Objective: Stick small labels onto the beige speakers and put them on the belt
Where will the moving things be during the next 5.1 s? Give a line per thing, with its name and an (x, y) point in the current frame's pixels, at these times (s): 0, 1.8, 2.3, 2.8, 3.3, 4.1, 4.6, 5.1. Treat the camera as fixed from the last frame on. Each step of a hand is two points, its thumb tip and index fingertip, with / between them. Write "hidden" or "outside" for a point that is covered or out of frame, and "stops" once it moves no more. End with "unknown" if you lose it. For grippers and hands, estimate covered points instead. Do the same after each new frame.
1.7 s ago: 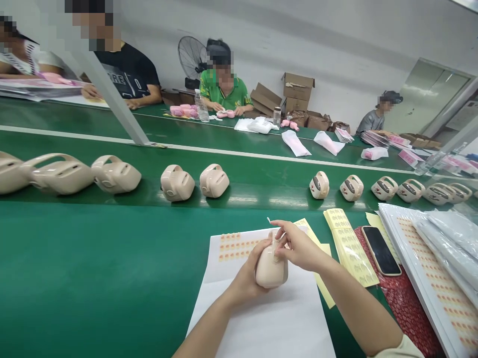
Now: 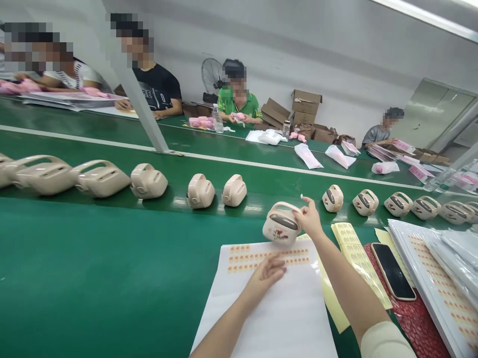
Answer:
beige speaker with handle: (282, 225) (304, 201) stops
beige speaker with handle: (235, 191) (257, 260) (263, 262) (272, 266) (285, 272) (271, 280) (253, 296) (245, 264)
left hand: (281, 271)/(280, 255) (224, 256)/(243, 240) (226, 254)/(240, 241) unknown
right hand: (292, 213)/(298, 200) (321, 258)/(323, 239) (322, 251)/(323, 254) (322, 247)/(326, 253) (285, 263)/(290, 269) (284, 230)/(285, 225) (237, 255)/(233, 244) unknown

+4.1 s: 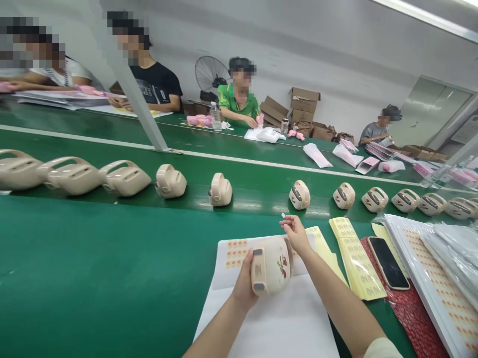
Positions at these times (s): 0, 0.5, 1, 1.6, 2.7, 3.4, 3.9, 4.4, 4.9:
beige speaker with handle: (271, 266) (270, 285) (251, 256) (249, 250) (253, 252) (283, 272) stops
left hand: (254, 248)/(275, 246) (241, 267)/(277, 263) (216, 263)/(242, 238) (228, 255)/(249, 231) (233, 261)/(247, 240) (276, 294)/(279, 248) (279, 293)/(284, 249) (276, 294)/(284, 251) (275, 295)/(284, 251)
right hand: (283, 225)/(284, 220) (238, 249)/(234, 239) unknown

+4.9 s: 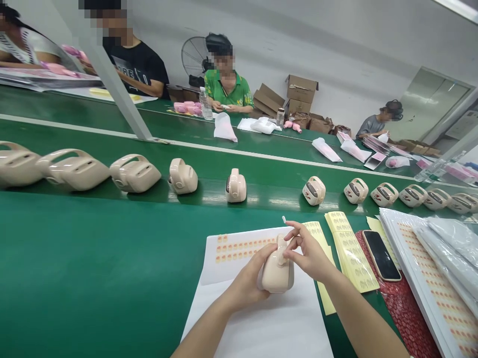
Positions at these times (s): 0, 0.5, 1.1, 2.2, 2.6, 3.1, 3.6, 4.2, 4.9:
beige speaker with handle: (278, 270) (278, 269) (277, 269) (284, 206) (285, 185) (295, 186) stops
beige speaker with handle: (236, 186) (236, 186) (236, 186) (236, 186) (236, 186) (241, 189) (254, 243) (255, 248) (271, 257)
right hand: (284, 252)/(284, 225) (283, 256)/(275, 231) (286, 271)/(282, 245) (285, 203)/(291, 189) (285, 182)/(294, 171) (249, 198)/(260, 176) (303, 254)/(307, 236) (312, 248)/(315, 250) (277, 254)/(282, 259)

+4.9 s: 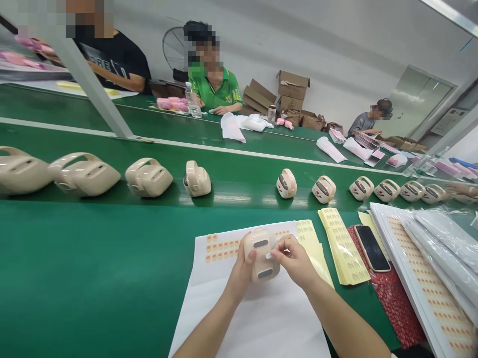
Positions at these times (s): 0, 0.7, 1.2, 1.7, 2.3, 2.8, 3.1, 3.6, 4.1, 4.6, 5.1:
beige speaker with handle: (261, 256) (257, 258) (244, 256) (232, 255) (234, 249) (234, 250) (236, 250) (259, 258) (265, 264) (265, 263) (264, 268)
left hand: (252, 245)/(253, 232) (243, 247)/(262, 239) unknown
right hand: (269, 252)/(275, 257) (290, 224)/(287, 226) (215, 237)/(204, 228) (251, 216)/(257, 212) (250, 241)/(263, 232) (250, 246)/(258, 234) (245, 252)/(270, 218) (274, 234)/(270, 212) (272, 253)/(262, 227) (274, 251)/(268, 232) (271, 237)/(273, 215)

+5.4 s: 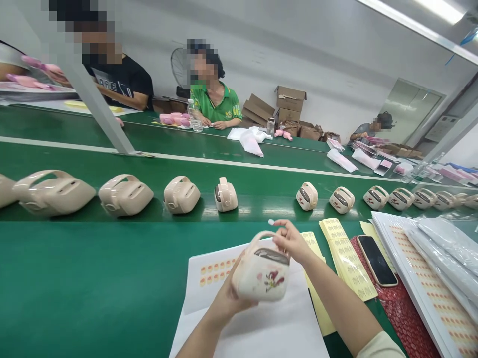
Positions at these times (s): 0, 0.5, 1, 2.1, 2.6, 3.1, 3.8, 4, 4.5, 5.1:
beige speaker with handle: (261, 271) (272, 196) (302, 198) stops
white sheet of orange stickers: (250, 318) (250, 318) (250, 318) (250, 294) (253, 300) (255, 293) (260, 288) (261, 287) stops
left hand: (256, 296)/(256, 251) (269, 287)/(276, 277) (254, 276)/(264, 259) (242, 223)/(251, 224) (247, 239)/(262, 228) (274, 249)/(271, 228) (275, 246)/(271, 227) (265, 236)/(268, 227) (272, 228)/(277, 225) (277, 240)/(273, 222)
right hand: (273, 238)/(274, 223) (273, 188)/(280, 176) (271, 300)/(271, 276) (254, 320)/(254, 282) (257, 341)/(249, 299) (262, 338)/(255, 296) (274, 236)/(279, 219) (274, 235)/(281, 218) (277, 231)/(278, 214) (278, 232)/(282, 215)

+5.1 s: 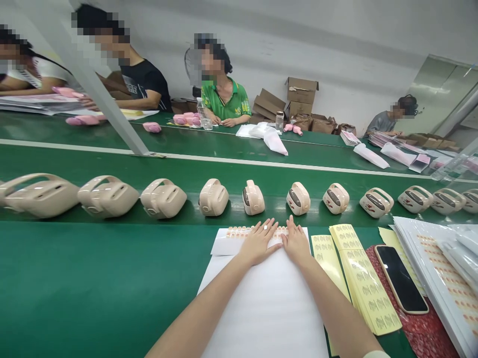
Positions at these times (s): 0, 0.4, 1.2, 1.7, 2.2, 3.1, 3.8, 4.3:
white sheet of orange stickers: (261, 295) (260, 297) (256, 298) (255, 305) (255, 321) (258, 329) (248, 348) (254, 350)
mostly empty yellow label sheet: (331, 271) (331, 271) (331, 271) (331, 271) (344, 341) (315, 264) (319, 263) (319, 263)
left hand: (282, 245)/(279, 224) (272, 245)/(270, 225) (254, 241)/(246, 222) (248, 247)/(238, 230) (270, 282)/(271, 253) (279, 259)/(276, 250) (275, 256)/(276, 245) (279, 293)/(278, 262)
right hand: (284, 235)/(288, 216) (283, 234)/(291, 216) (284, 234)/(298, 218) (297, 244)/(302, 225) (318, 262)/(312, 243) (300, 235)/(297, 229) outside outside

